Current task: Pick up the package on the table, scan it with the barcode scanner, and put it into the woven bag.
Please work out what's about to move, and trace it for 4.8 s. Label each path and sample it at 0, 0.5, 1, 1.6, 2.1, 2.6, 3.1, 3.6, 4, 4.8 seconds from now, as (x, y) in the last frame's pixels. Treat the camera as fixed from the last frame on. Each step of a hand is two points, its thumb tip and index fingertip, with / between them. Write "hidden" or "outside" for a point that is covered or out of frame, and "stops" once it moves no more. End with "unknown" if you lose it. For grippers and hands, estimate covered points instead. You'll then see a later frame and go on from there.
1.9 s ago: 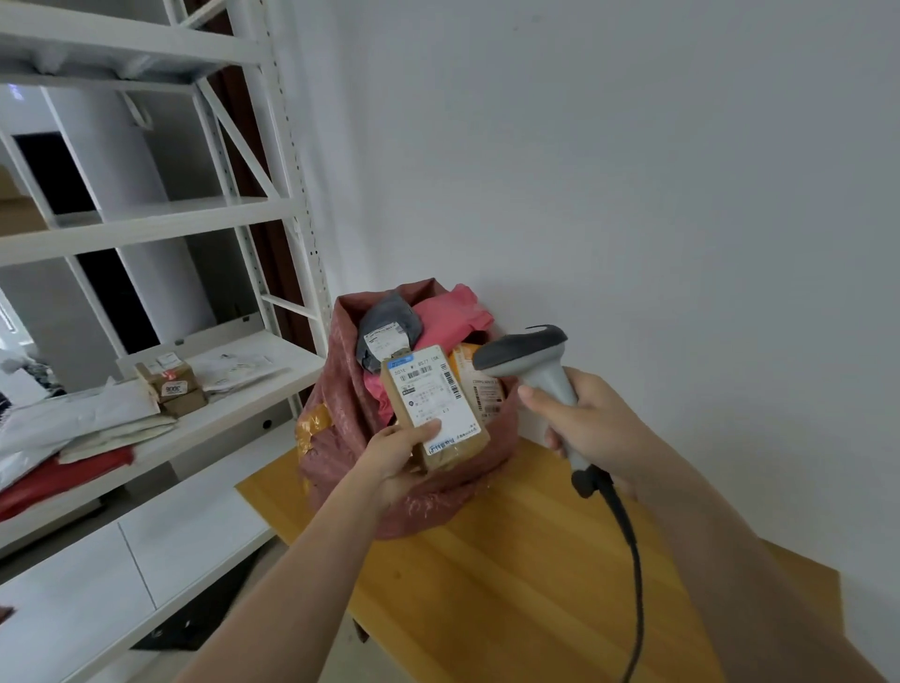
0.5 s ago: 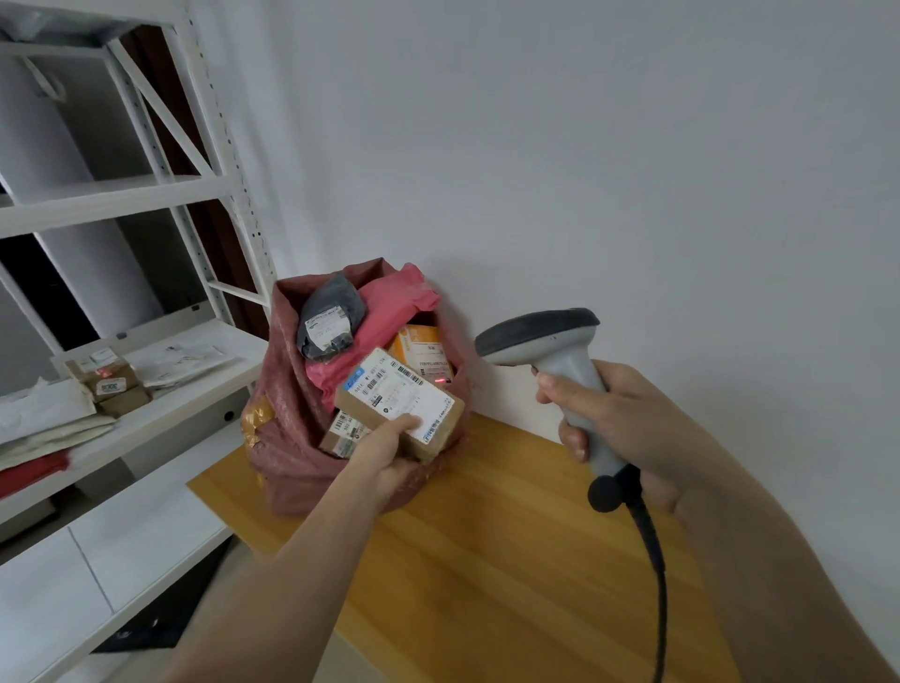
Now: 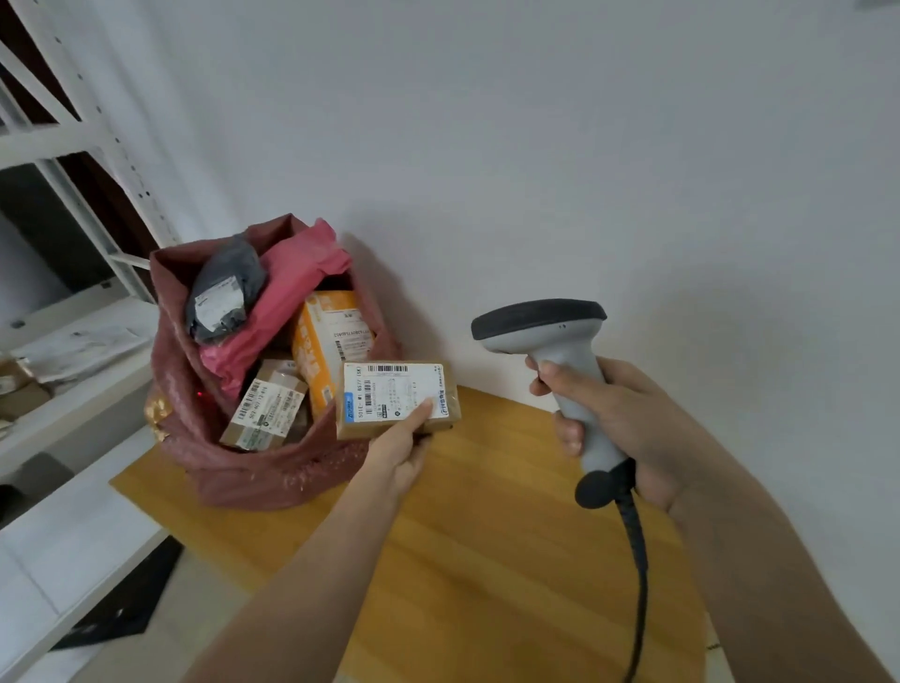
small cardboard box with white and blue label: (398, 397) (443, 470) (454, 497) (469, 575) (441, 583) (361, 543) (237, 454) (262, 361) (126, 252) (126, 252)
grey and black barcode scanner: (562, 363) (589, 496) (585, 561) (598, 675) outside outside hidden hidden hidden hidden
red woven bag of parcels: (267, 369) (267, 369) (267, 369) (267, 369) (267, 369) (267, 369) (267, 369) (267, 369) (286, 371) (237, 357)
left hand: (432, 406)/(412, 397) (462, 490)/(454, 485) (467, 503)/(459, 508) (479, 579)/(470, 582) (457, 579)/(449, 580) (388, 540)/(387, 536) (255, 466)/(276, 464) (211, 374)/(210, 374) (203, 360)/(144, 387) (101, 295)/(119, 285)
right hand: (535, 364)/(525, 382) (575, 505)/(574, 516) (574, 578)/(593, 556) outside/(621, 655) outside (490, 540)/(512, 533) (297, 462)/(328, 436) (310, 384)/(320, 373) (322, 349)/(362, 337) (332, 232)/(316, 240)

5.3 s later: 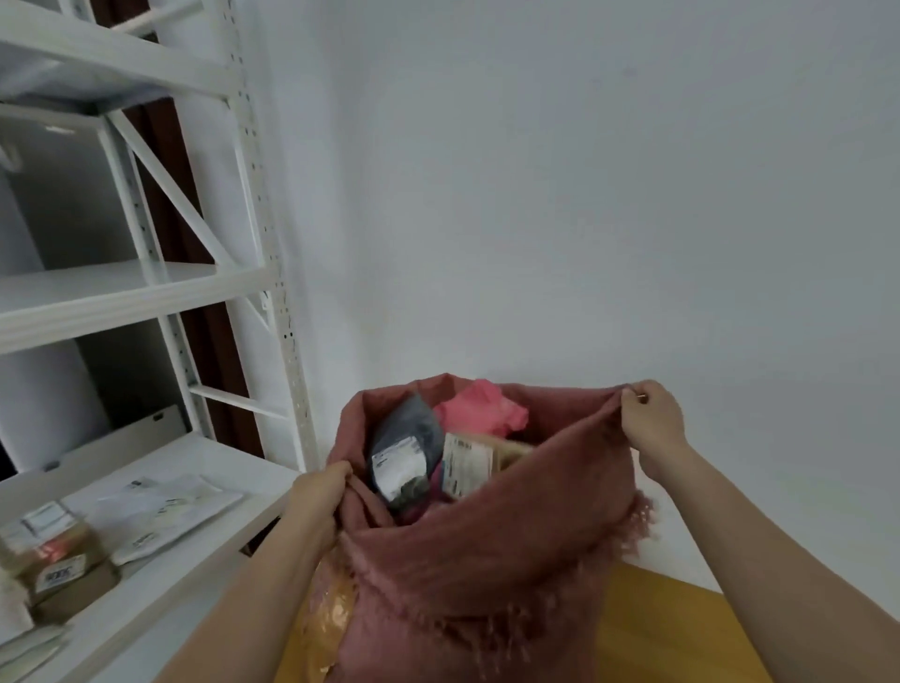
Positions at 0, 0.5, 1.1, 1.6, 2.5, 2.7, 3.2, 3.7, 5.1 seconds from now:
red woven bag of parcels: (485, 535) (501, 511) (507, 523) (470, 467) (454, 480) (455, 491) (451, 507) (461, 526) (444, 548)
left hand: (344, 473)/(348, 477) (390, 442)/(386, 445) (407, 416)/(375, 407) (348, 327)/(358, 341) (315, 370)/(322, 383) (351, 376)/(327, 383) (384, 425)/(297, 413) (382, 482)/(353, 487) (329, 465)/(321, 470)
right hand: (635, 388)/(622, 394) (613, 378)/(602, 382) (562, 459)/(580, 451) (604, 329)/(602, 345) (552, 380)/(558, 377) (539, 385)/(583, 365) (535, 380)/(562, 423) (551, 461)/(565, 467) (547, 419)/(549, 442)

